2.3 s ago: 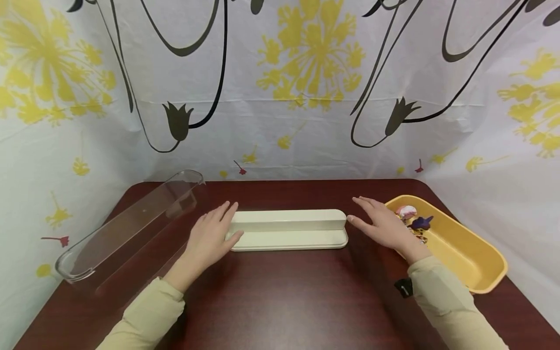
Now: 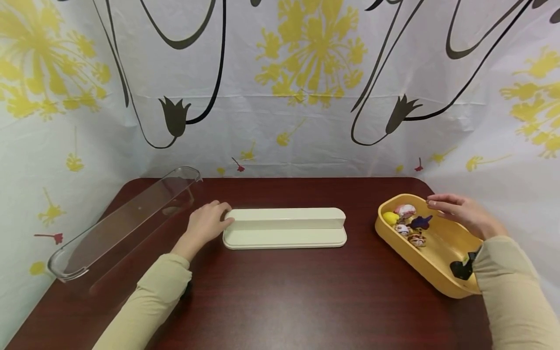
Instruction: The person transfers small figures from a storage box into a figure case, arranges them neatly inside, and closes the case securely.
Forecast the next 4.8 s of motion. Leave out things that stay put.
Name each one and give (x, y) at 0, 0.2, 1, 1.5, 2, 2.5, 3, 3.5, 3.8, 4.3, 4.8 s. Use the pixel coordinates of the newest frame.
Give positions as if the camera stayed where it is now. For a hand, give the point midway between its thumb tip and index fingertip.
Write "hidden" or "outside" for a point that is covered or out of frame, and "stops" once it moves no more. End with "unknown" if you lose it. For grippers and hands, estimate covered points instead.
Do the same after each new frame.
purple and yellow figure: (420, 224) (420, 224) (420, 224) (419, 223) (420, 223) (421, 221) (425, 210) (421, 197) (411, 191) (380, 191) (346, 200)
right hand: (434, 203) (433, 206) (429, 218) (428, 221) (428, 222) (431, 221) (436, 210) (431, 197) (419, 190) (388, 187) (355, 197)

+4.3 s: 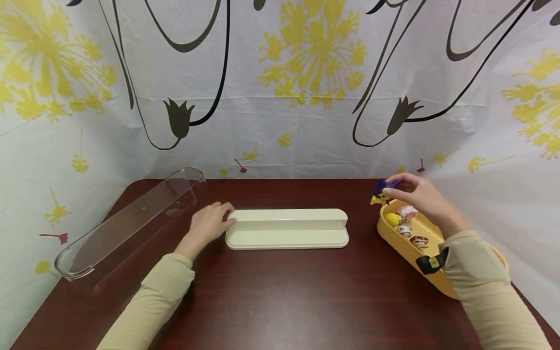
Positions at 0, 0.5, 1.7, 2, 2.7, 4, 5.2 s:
purple and yellow figure: (382, 191) (348, 200) (292, 229) (283, 229) (269, 229) (251, 229) (248, 228)
right hand: (390, 188) (357, 197) (298, 227) (290, 228) (274, 227) (255, 228) (252, 225)

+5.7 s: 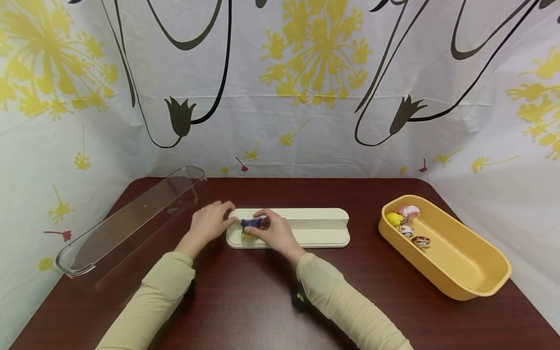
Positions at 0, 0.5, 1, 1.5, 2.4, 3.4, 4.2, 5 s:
right hand: (255, 224) (262, 223) (277, 217) (293, 214) (330, 206) (377, 195) (418, 196) (428, 221)

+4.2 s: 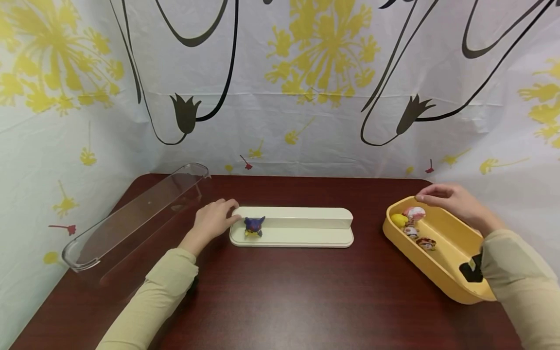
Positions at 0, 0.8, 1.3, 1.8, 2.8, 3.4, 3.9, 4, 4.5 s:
brown-headed white figure: (426, 244) (426, 244) (426, 244) (426, 243) (427, 241) (432, 231) (424, 222) (419, 219) (402, 210)
right hand: (424, 198) (434, 223) (431, 239) (432, 243) (434, 240) (442, 229) (432, 218) (429, 216) (410, 206)

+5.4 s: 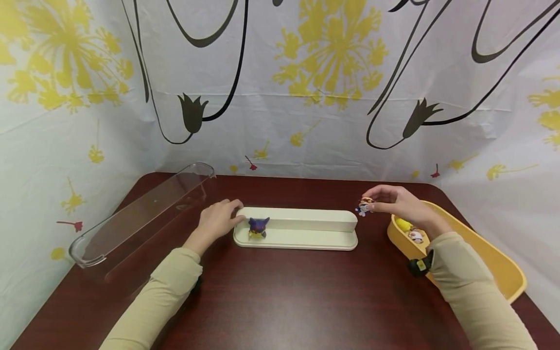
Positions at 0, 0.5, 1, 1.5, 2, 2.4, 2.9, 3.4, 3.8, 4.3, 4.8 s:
brown-headed white figure: (365, 206) (342, 213) (323, 222) (306, 229) (294, 233) (287, 233) (283, 232) stops
right hand: (372, 203) (348, 210) (330, 219) (312, 228) (300, 230) (293, 230) (288, 230) stops

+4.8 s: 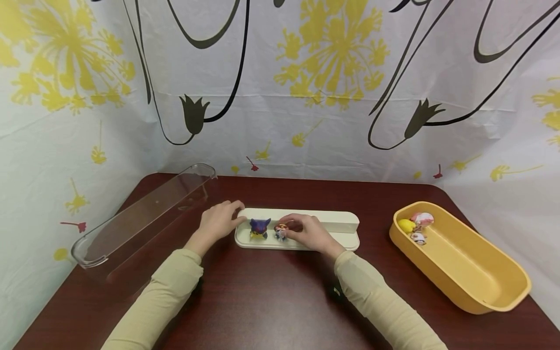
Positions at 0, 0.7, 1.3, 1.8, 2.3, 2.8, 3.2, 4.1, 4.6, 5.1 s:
right hand: (285, 228) (302, 222) (320, 216) (338, 211) (363, 202) (387, 195) (407, 192) (428, 206) (430, 219) (424, 229)

